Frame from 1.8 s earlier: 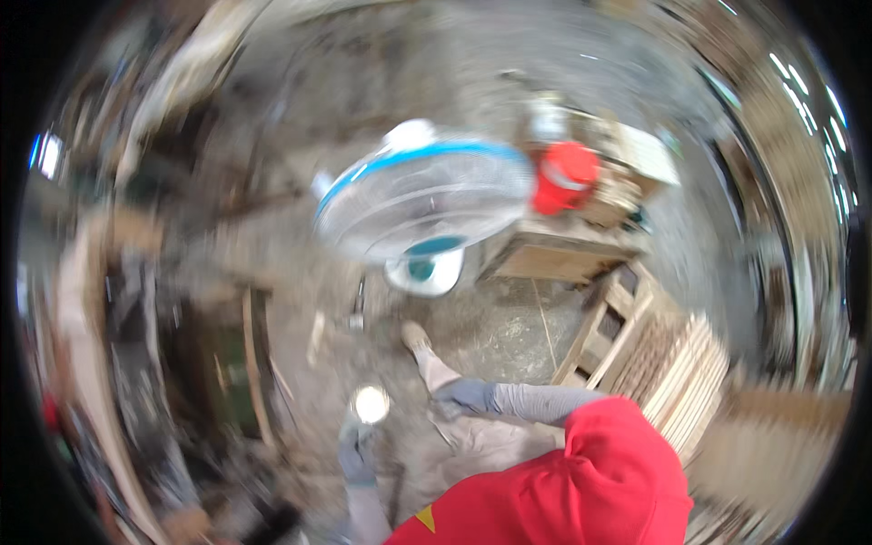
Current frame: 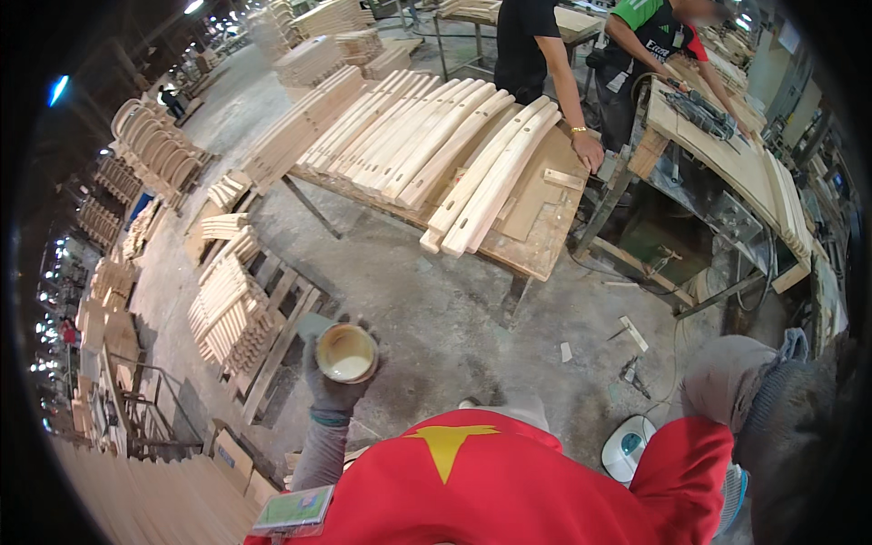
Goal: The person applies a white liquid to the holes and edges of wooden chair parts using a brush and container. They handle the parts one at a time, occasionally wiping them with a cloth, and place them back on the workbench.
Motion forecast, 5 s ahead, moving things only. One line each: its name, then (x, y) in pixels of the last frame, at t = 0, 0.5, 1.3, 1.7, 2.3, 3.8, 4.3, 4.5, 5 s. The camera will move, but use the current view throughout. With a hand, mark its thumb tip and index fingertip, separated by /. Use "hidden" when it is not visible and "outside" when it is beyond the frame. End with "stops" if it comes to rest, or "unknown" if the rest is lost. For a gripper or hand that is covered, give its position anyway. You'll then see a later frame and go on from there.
round cup of white glue: (346, 354) (340, 240) (502, 126) (579, 293) (672, 487) outside outside outside (443, 459)
thin wooden glue brush: hidden hidden hidden (509, 442) outside hidden outside outside (561, 507)
flat gray-green scraper: (313, 328) (316, 224) (506, 103) (610, 273) (702, 475) outside outside (530, 539) (386, 423)
left hand: (309, 338)/(350, 322) (312, 233)/(339, 222) (501, 122)/(521, 126) (574, 306)/(603, 296) (681, 485)/(685, 484) outside outside outside/(567, 537) (400, 437)/(445, 430)

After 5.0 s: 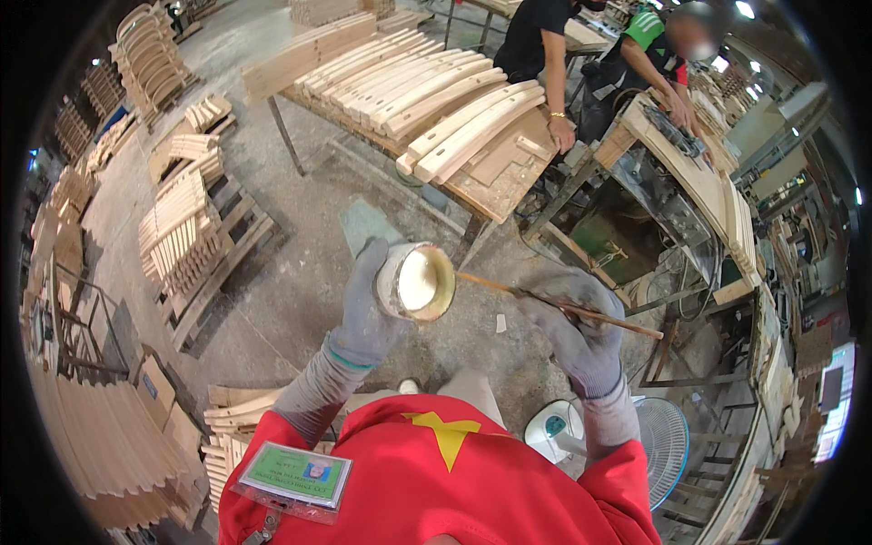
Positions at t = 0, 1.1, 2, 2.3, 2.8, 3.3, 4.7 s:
round cup of white glue: (417, 282) (472, 91) (413, 73) (405, 71) (396, 79) (380, 76) (324, 84)
thin wooden glue brush: (559, 305) (513, 64) (465, 68) (455, 73) (450, 78) (420, 48) (340, 45)
flat gray-green scraper: (368, 226) (452, 65) (387, 55) (374, 62) (360, 72) (353, 59) (313, 67)
left hand: (379, 245)/(426, 247) (458, 72)/(472, 77) (416, 72)/(415, 62) (396, 67)/(403, 64) (376, 75)/(389, 72) (369, 69)/(376, 65) (325, 90)/(321, 76)
right hand: (532, 314)/(536, 296) (495, 67)/(488, 61) (449, 74)/(449, 69) (449, 74)/(451, 69) (434, 84)/(435, 81) (408, 56)/(404, 50) (325, 58)/(320, 54)

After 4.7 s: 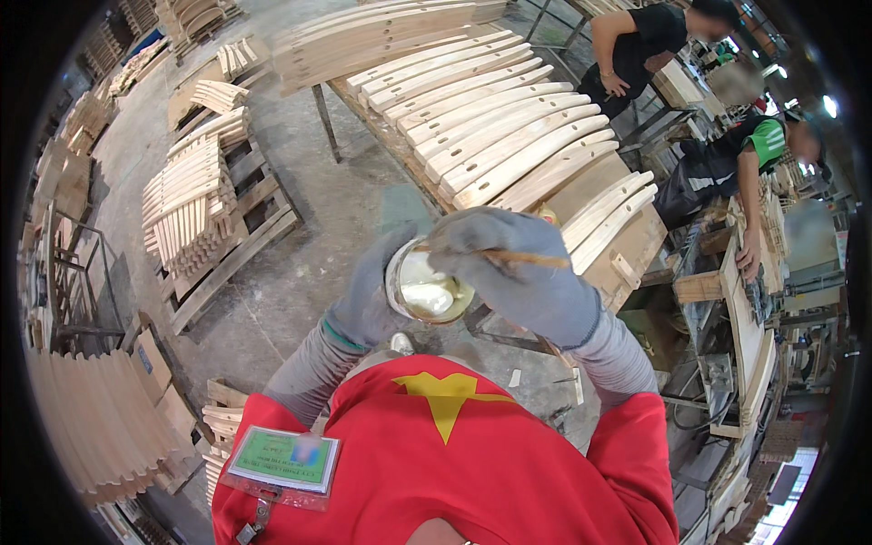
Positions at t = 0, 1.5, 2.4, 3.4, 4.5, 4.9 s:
round cup of white glue: (429, 282) (683, 426) outside outside outside outside
thin wooden glue brush: (497, 255) (684, 478) outside outside outside outside
flat gray-green scraper: (403, 211) (709, 389) outside outside outside outside
left hand: (433, 317)/(418, 235) (702, 397)/(694, 416) outside outside outside outside
right hand: (454, 279)/(441, 259) (688, 464)/(690, 470) outside outside outside outside

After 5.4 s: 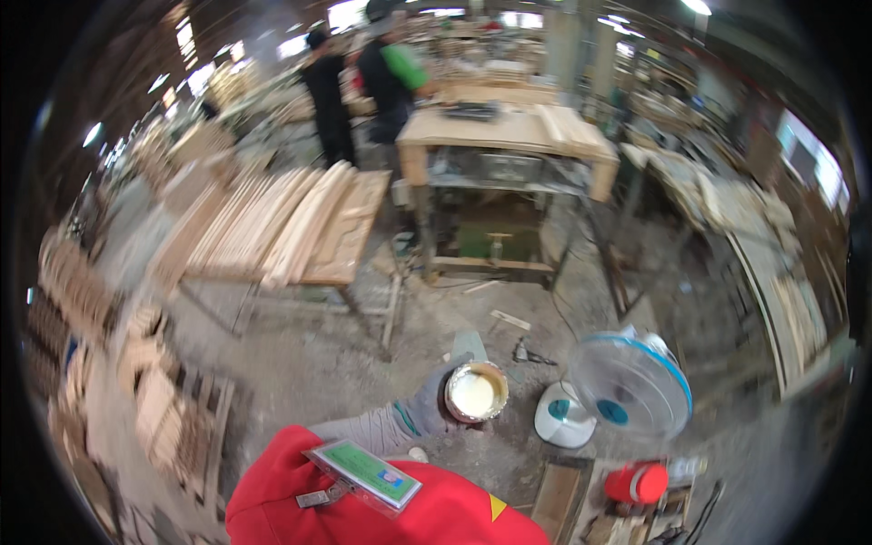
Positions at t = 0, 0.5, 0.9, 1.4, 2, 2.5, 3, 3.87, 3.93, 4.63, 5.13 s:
round cup of white glue: (474, 391) (261, 317) (223, 296) (182, 317) (154, 278) (181, 232) (215, 205) (225, 203) (221, 204) (194, 208) (190, 209)
thin wooden glue brush: (607, 502) (443, 274) (315, 193) (254, 213) (260, 215) (260, 209) (264, 199) (247, 204) (241, 204) (197, 195) (191, 206)
flat gray-green scraper: (467, 347) (246, 299) (207, 286) (168, 313) (145, 275) (174, 230) (209, 200) (220, 196) (216, 198) (188, 205) (181, 211)
left hand: (471, 372)/(498, 376) (271, 324)/(267, 304) (236, 290)/(225, 289) (178, 312)/(187, 311) (165, 277)/(153, 273) (183, 232)/(180, 228) (211, 201)/(216, 201) (220, 198)/(228, 198) (214, 200)/(223, 199) (187, 206)/(197, 202) (181, 209)/(190, 205)
right hand: (697, 516)/(700, 509) (456, 275)/(455, 269) (313, 196)/(315, 190) (250, 222)/(256, 208) (251, 221)/(258, 214) (254, 216)/(260, 205) (257, 203)/(268, 194) (245, 207)/(249, 197) (238, 209)/(242, 199) (196, 200)/(196, 195) (191, 207)/(190, 205)

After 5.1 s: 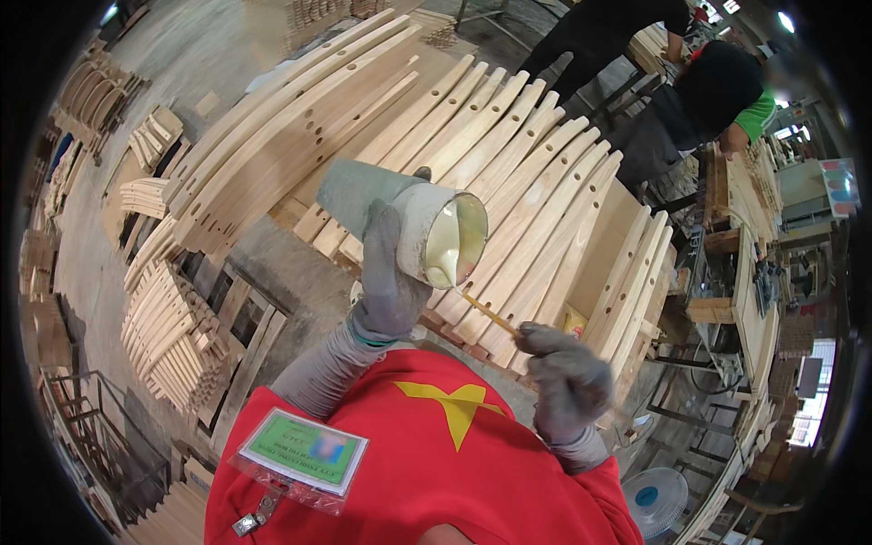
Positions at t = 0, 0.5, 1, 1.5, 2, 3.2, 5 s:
round cup of white glue: (443, 237) (454, 248) (456, 236) (366, 239) (347, 256) (336, 259) (353, 258)
thin wooden glue brush: (538, 346) (549, 311) (549, 316) (511, 235) (489, 238) (456, 253) (457, 337)
flat gray-green scraper: (360, 193) (375, 187) (375, 192) (315, 210) (294, 231) (282, 232) (271, 265)
left hand: (384, 210)/(425, 178) (401, 221)/(429, 186) (400, 211)/(441, 181) (327, 226)/(359, 210) (348, 260)/(331, 230) (297, 257)/(324, 228) (300, 254)/(329, 201)
right hand: (538, 359)/(544, 354) (547, 317)/(559, 302) (551, 315)/(558, 305) (498, 237)/(500, 233) (483, 235)/(485, 236) (437, 265)/(449, 258) (447, 355)/(456, 344)

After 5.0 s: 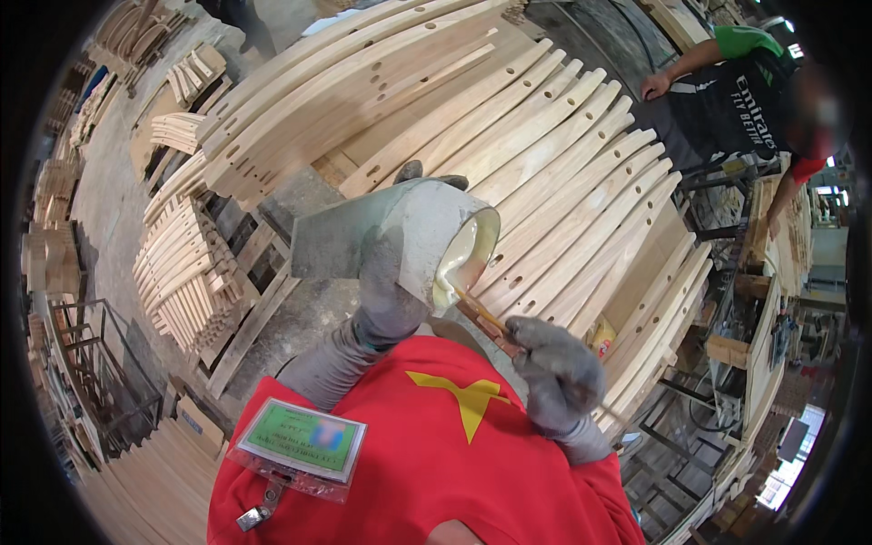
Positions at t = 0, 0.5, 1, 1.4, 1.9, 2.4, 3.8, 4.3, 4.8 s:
round cup of white glue: (446, 248) (427, 241) (388, 223) (373, 229) (365, 233) (383, 220) (402, 193) (368, 196) (340, 200)
thin wooden glue brush: (538, 354) (516, 323) (554, 221) (538, 215) (500, 242) (534, 226) (524, 253) (509, 186) (490, 200)
flat gray-green scraper: (341, 237) (331, 223) (321, 195) (305, 204) (292, 211) (305, 203) (308, 207) (285, 205) (266, 204)
left hand: (387, 233)/(421, 172) (394, 244)/(413, 186) (337, 213)/(381, 190) (320, 219)/(361, 196) (316, 229)/(349, 202) (319, 209)/(363, 183) (334, 191)/(368, 152) unknown
right hand: (520, 369)/(540, 363) (530, 333)/(542, 320) (548, 218)/(546, 214) (529, 213)/(528, 210) (479, 249)/(487, 242) (518, 230)/(518, 224) (550, 254)/(554, 241) (502, 180)/(505, 181) (463, 207)/(472, 203)

